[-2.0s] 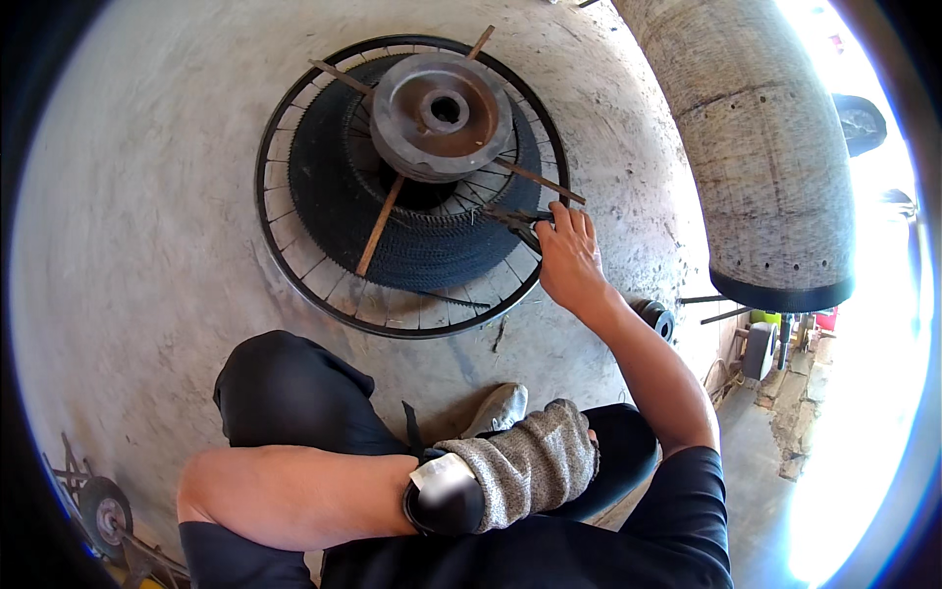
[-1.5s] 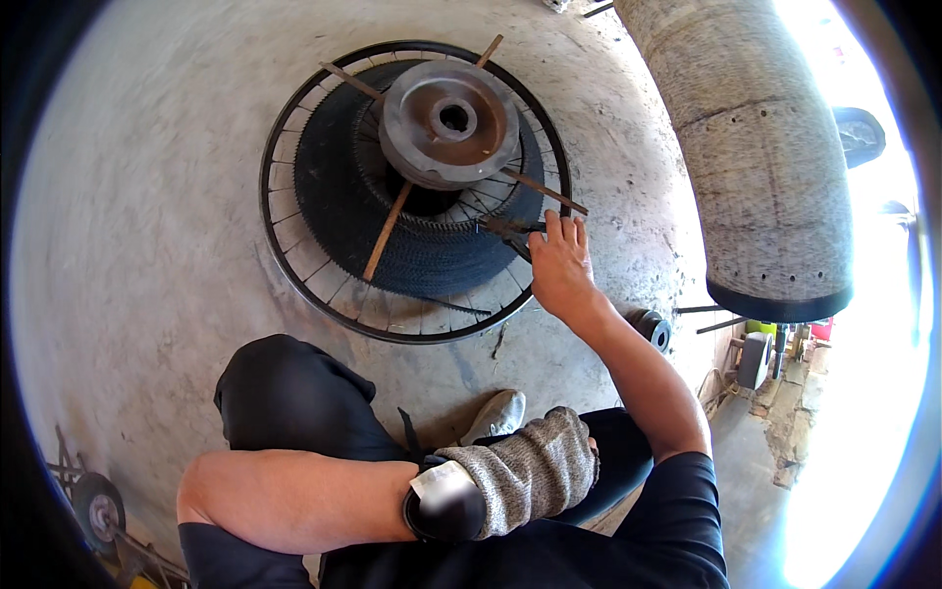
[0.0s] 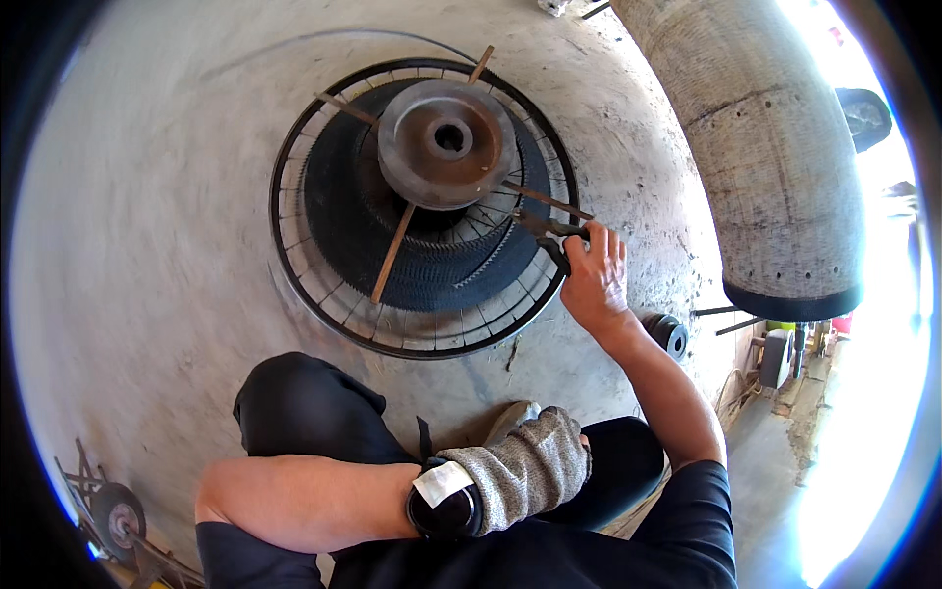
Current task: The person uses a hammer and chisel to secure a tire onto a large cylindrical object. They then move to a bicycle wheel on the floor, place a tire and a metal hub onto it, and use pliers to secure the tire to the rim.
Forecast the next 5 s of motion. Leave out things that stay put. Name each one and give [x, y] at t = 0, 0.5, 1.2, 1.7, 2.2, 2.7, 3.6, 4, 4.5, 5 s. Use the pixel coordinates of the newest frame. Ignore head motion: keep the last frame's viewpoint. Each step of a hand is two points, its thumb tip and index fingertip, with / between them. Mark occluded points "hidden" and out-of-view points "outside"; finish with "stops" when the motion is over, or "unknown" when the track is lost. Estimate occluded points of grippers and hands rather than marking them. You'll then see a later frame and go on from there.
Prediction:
black-handled pliers: [551, 234] [574, 201] [619, 342] [614, 326] [685, 345] hidden hidden hidden hidden hidden
thin black toothed strip: [353, 31] [632, 229] [586, 283] [611, 287] [621, 271] [601, 307] [615, 270] [626, 252] [629, 262] [616, 222]
thin tie wire: [497, 209] [524, 173] [536, 237] [551, 266] hidden hidden hidden hidden hidden hidden
left hand: [560, 464]/[552, 457] [501, 388]/[522, 361] [424, 389]/[446, 378] [432, 394]/[452, 377] [435, 393]/[446, 381] [432, 394]/[440, 383] [425, 386]/[420, 385] [384, 404]/[367, 395] [290, 237]/[278, 234] [277, 231]/[271, 231]
right hand: [579, 266]/[573, 250] [589, 251]/[595, 223] [619, 366]/[626, 346] [615, 341]/[623, 329] [666, 353]/[674, 343] [563, 479]/[568, 486] [566, 335]/[567, 331] [576, 334]/[577, 331] [584, 330]/[585, 329] [585, 287]/[587, 284]

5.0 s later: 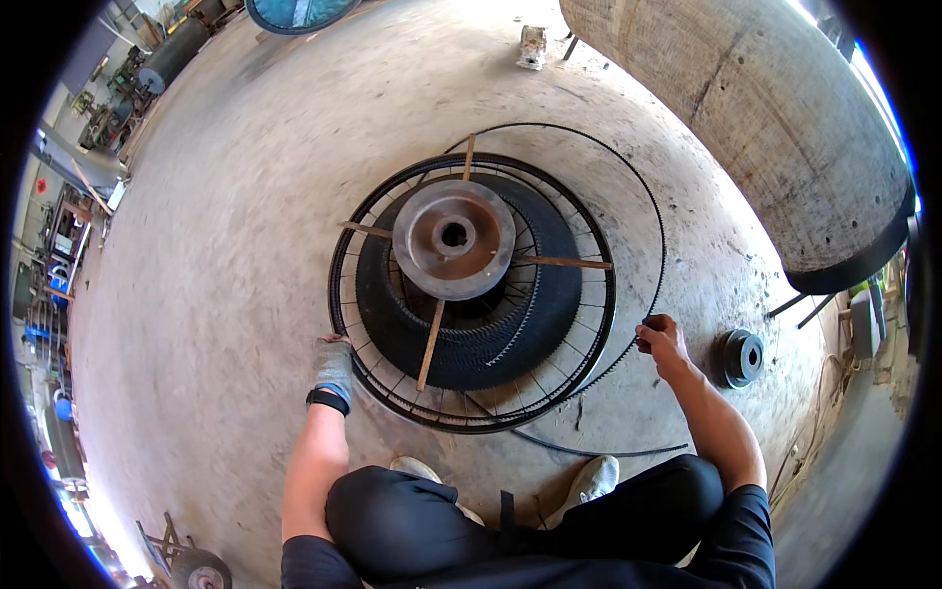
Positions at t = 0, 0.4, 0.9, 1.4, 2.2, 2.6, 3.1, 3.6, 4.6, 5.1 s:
thin black toothed strip: [664, 250] [650, 234] [647, 227] [663, 263] [657, 287] [649, 249] [666, 254] [678, 274] [682, 245] [696, 264]
left hand: [348, 336]/[343, 337] [334, 327]/[330, 330] [355, 349]/[348, 358] [347, 347]/[342, 354] [324, 347]/[323, 355] [329, 363]/[334, 370] [373, 386]/[372, 392] [387, 402]/[391, 409] [408, 411]/[412, 415] [429, 409]/[428, 417]
right hand: [639, 328]/[643, 324] [625, 335]/[630, 331] [633, 334]/[635, 330] [630, 350]/[641, 336] [589, 299]/[587, 298] [595, 265]/[592, 265] [595, 255]/[595, 253] [594, 253]/[594, 251] [602, 397]/[605, 377] [628, 430]/[640, 418]

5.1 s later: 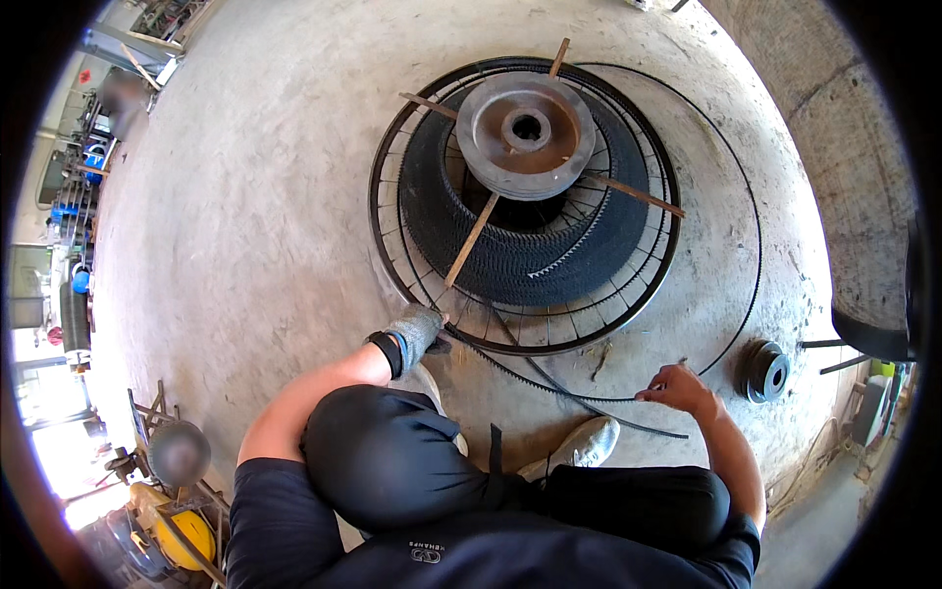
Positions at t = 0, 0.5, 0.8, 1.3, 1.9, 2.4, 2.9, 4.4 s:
thin black toothed strip: [760, 258] [785, 257] [773, 256] [750, 270] [733, 293] [728, 304] [721, 305] [691, 309]
left hand: [449, 313]/[445, 321] [435, 308]/[433, 322] [422, 295]/[420, 304] [413, 294]/[412, 317] [371, 242]/[377, 267] [406, 285]/[410, 303] [391, 255]/[390, 282] [408, 280]/[415, 297]
right hand: [641, 400]/[655, 392] [673, 371]/[689, 364] [667, 366]/[684, 361] [645, 371]/[658, 365] [635, 378]/[648, 368] [623, 384]/[637, 375] [621, 379]/[633, 372] [623, 378]/[637, 367]

